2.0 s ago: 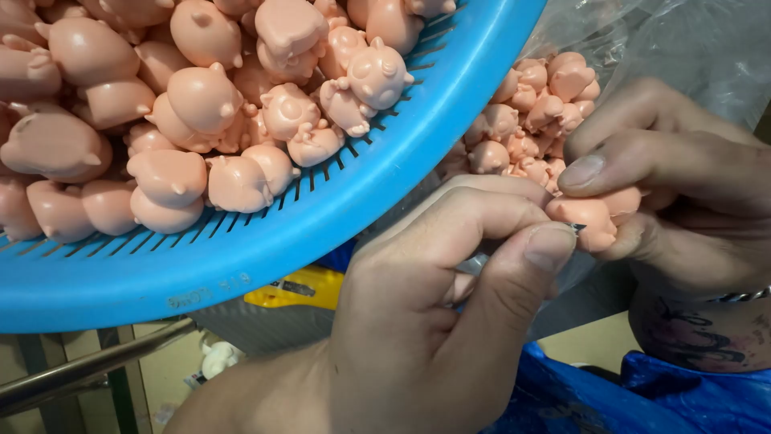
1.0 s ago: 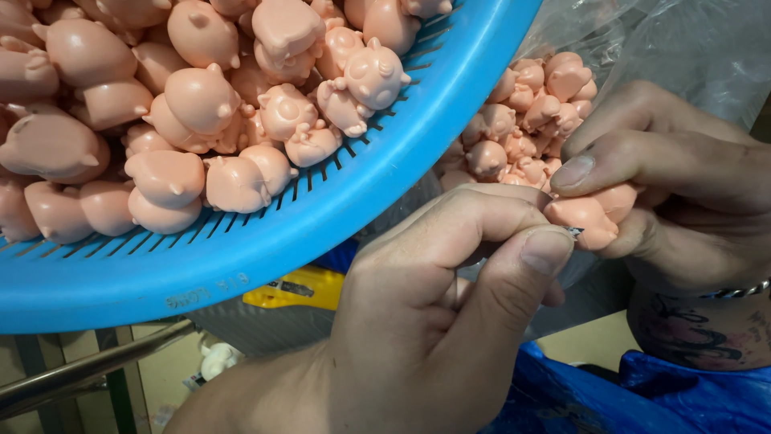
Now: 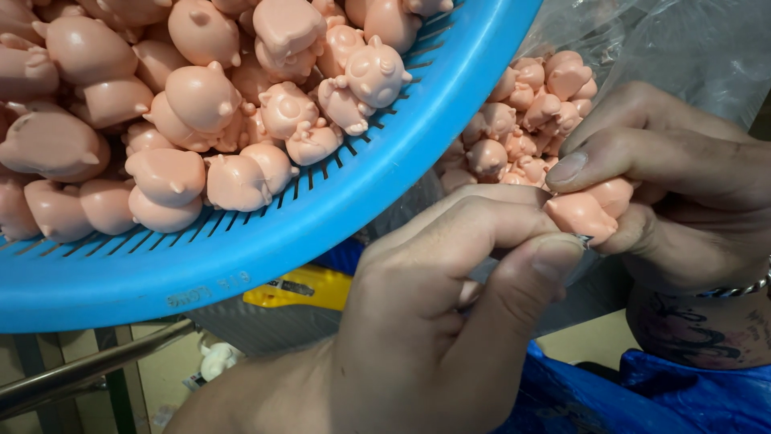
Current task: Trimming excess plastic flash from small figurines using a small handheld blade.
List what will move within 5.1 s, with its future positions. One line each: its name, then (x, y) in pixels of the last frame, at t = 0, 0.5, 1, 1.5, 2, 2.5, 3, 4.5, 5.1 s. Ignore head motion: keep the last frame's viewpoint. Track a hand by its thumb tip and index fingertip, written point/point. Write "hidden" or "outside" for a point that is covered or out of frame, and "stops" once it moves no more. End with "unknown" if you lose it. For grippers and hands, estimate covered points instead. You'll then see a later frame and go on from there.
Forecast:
small metal craft blade: (584, 240) (579, 235) (595, 242) (589, 239) (583, 235) (577, 231) hidden hidden (557, 211)
small pink plastic figurine: (589, 209) (587, 207) (593, 201) (627, 183) (614, 205) (598, 206) (602, 208) (603, 198) (599, 204)
small pink plastic figurine: hidden hidden hidden hidden (679, 176) (668, 188) (667, 189) hidden (664, 207)
left hand: (563, 256)/(572, 249) (556, 247)/(561, 251) (584, 280)/(588, 268) (660, 314)/(660, 302) (585, 271)/(583, 247) (573, 253)/(566, 228) (580, 256)/(575, 229) (570, 253)/(555, 232) (524, 238)/(514, 205)
right hand: (600, 232)/(570, 182) (602, 227)/(565, 179) (593, 220)/(564, 170) (680, 171)/(584, 171) (654, 217)/(604, 156) (621, 229)/(590, 167) (631, 226)/(594, 162) (665, 193)/(620, 126) (616, 236)/(580, 141)

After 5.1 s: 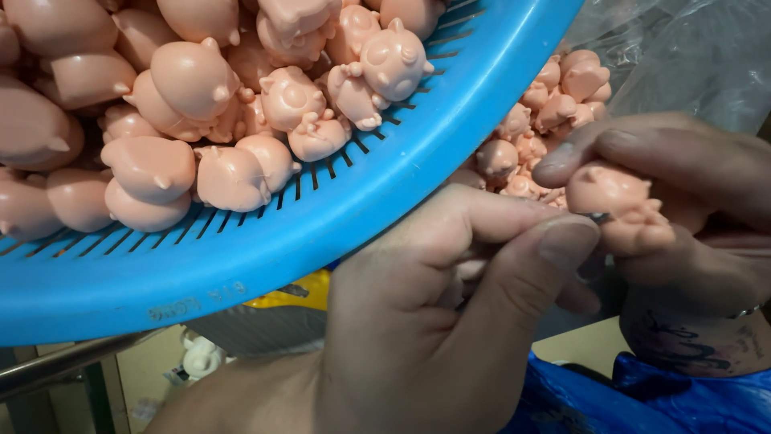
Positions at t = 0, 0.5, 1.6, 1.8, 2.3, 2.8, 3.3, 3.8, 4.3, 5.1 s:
small metal craft blade: (598, 217) (588, 213) (591, 204) (587, 198) (594, 201) (597, 210) (604, 214) (598, 213) (603, 222) (620, 241)
left hand: (559, 246)/(546, 209) (554, 245)/(555, 216) (560, 244)/(553, 219) (557, 237)/(553, 208) (563, 236)/(558, 218) (563, 238)/(559, 226) (576, 239)/(566, 227) (569, 243)/(564, 220) (580, 237)/(564, 224) (591, 260)/(583, 236)
right hand: (634, 243)/(600, 143) (621, 258)/(606, 156) (607, 223)/(580, 142) (619, 234)/(567, 151) (630, 248)/(595, 137) (617, 247)/(615, 155) (623, 248)/(615, 154) (618, 226)/(609, 144) (605, 227)/(588, 151) (621, 221)/(607, 130)

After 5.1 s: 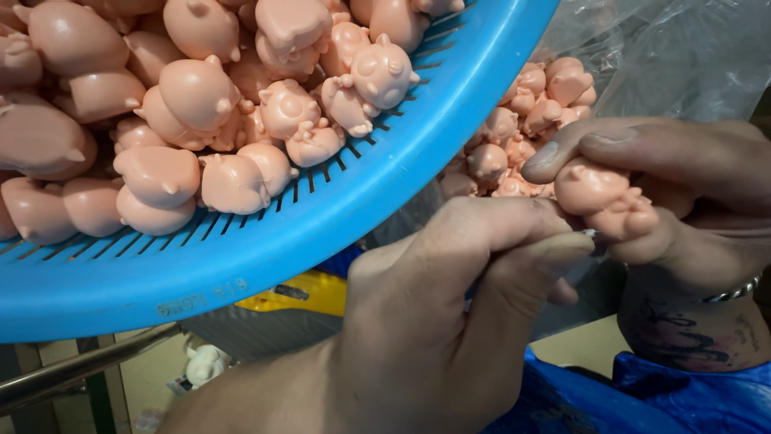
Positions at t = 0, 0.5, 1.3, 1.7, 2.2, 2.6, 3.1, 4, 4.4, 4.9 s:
small pink plastic figurine: (605, 200) (594, 212) (591, 216) (613, 203) (599, 208) (586, 211) (584, 209) (590, 209) (583, 206) (572, 200)
small pink plastic figurine: (669, 198) (667, 214) hidden hidden hidden hidden hidden hidden hidden hidden
left hand: (564, 252)/(557, 230) (565, 256)/(551, 225) (579, 263)/(569, 234) (582, 278)/(589, 260) (575, 262)/(556, 221) (563, 255)/(559, 238) (567, 266)/(563, 249) (550, 250)/(570, 248) (544, 249)/(572, 250) (541, 252)/(561, 245)
right hand: (604, 220)/(587, 132) (606, 261)/(578, 167) (609, 263)/(581, 173) (597, 205)/(555, 159) (606, 228)/(595, 156) (608, 233)/(604, 177) (610, 273)/(595, 173) (640, 185)/(568, 166) (631, 181)/(562, 166) (601, 237)/(611, 169)

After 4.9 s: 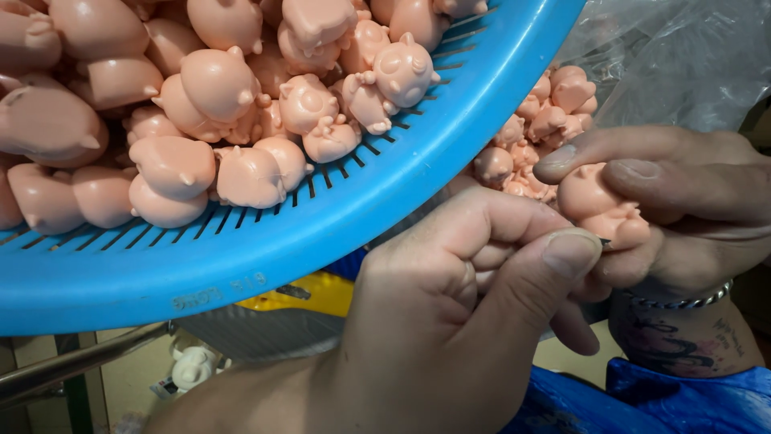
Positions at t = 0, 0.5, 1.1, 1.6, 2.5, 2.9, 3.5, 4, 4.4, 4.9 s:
small metal craft blade: (604, 241) (604, 236) (609, 241) (613, 242) (612, 226) (633, 229) (672, 235) (654, 225) (645, 223) (621, 228)
small pink plastic figurine: (602, 207) (601, 204) (604, 212) (600, 218) (631, 205) (556, 158) stops
small pink plastic figurine: hidden hidden hidden hidden hidden (724, 92) (674, 177) (667, 188) (633, 199) (622, 216)
left hand: (569, 259)/(583, 252) (574, 253)/(581, 251) (577, 257)/(584, 255) (582, 254)/(582, 255) (569, 240)/(571, 232) (604, 257)/(587, 237) (641, 255)/(638, 219) (622, 256)/(615, 213) (613, 250)/(604, 213) (584, 248)/(586, 235)
right hand: (609, 244)/(624, 178) (607, 242)/(616, 176) (610, 256)/(611, 182) (612, 274)/(604, 188) (630, 250)/(651, 158) (739, 100)/(746, 34) (752, 180)/(656, 100) (696, 214)/(666, 132) (650, 256)/(702, 150) (636, 253)/(669, 171)

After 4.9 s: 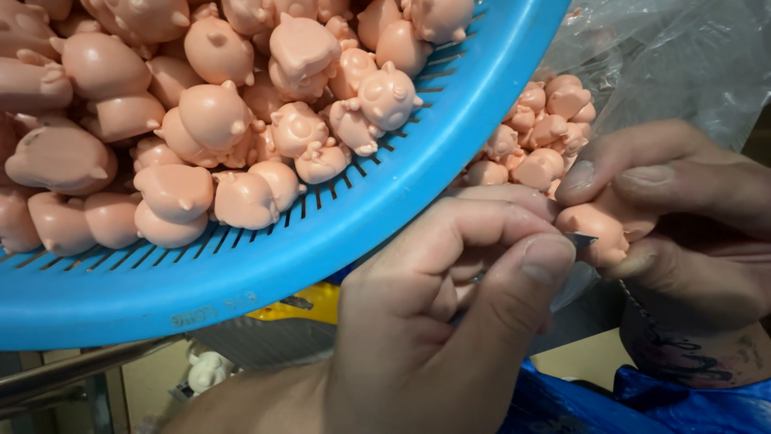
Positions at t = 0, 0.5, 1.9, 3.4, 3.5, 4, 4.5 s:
small metal craft blade: (582, 241) (576, 247) (583, 256) (568, 238) (575, 242) (567, 243) (562, 244)
small pink plastic figurine: (605, 225) (601, 230) (595, 227) (606, 243) (610, 241) (601, 243) (595, 245)
left hand: (545, 262)/(554, 248) (545, 265)/(556, 256) (557, 275)/(563, 260) (552, 268)/(549, 252) (547, 266)/(548, 252) (546, 262)/(541, 248) (553, 258)/(546, 245)
right hand: (622, 261)/(644, 182) (616, 260)/(622, 186) (609, 254)/(607, 186) (624, 298)/(581, 181) (630, 286)/(582, 177) (606, 282)/(580, 188) (592, 284)/(580, 193)

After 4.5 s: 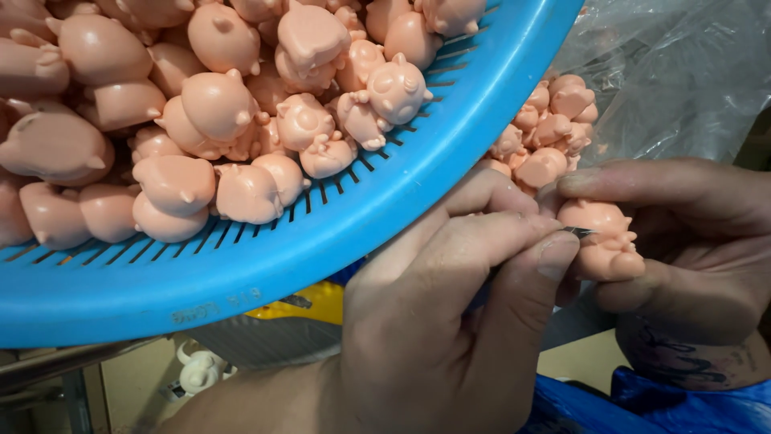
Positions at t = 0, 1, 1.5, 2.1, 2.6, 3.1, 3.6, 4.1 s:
small metal craft blade: (578, 231) (592, 230) (594, 230) (597, 243) (604, 244) (619, 245) (624, 248) (628, 257)
small pink plastic figurine: (600, 240) (608, 230) (606, 231) (607, 241) (608, 240) (620, 210) (619, 206) (615, 219)
left hand: (568, 246)/(562, 233) (581, 253)/(573, 219) (583, 251)/(582, 225) (581, 264)/(582, 243) (581, 264)/(582, 237) (600, 260)/(596, 238) (602, 266)/(598, 244) (600, 275)/(597, 253)
right hand: (596, 279)/(585, 187) (600, 267)/(598, 177) (600, 266)/(597, 178) (599, 282)/(593, 190) (609, 287)/(590, 186) (630, 261)/(612, 157) (619, 258)/(641, 151) (620, 272)/(583, 178)

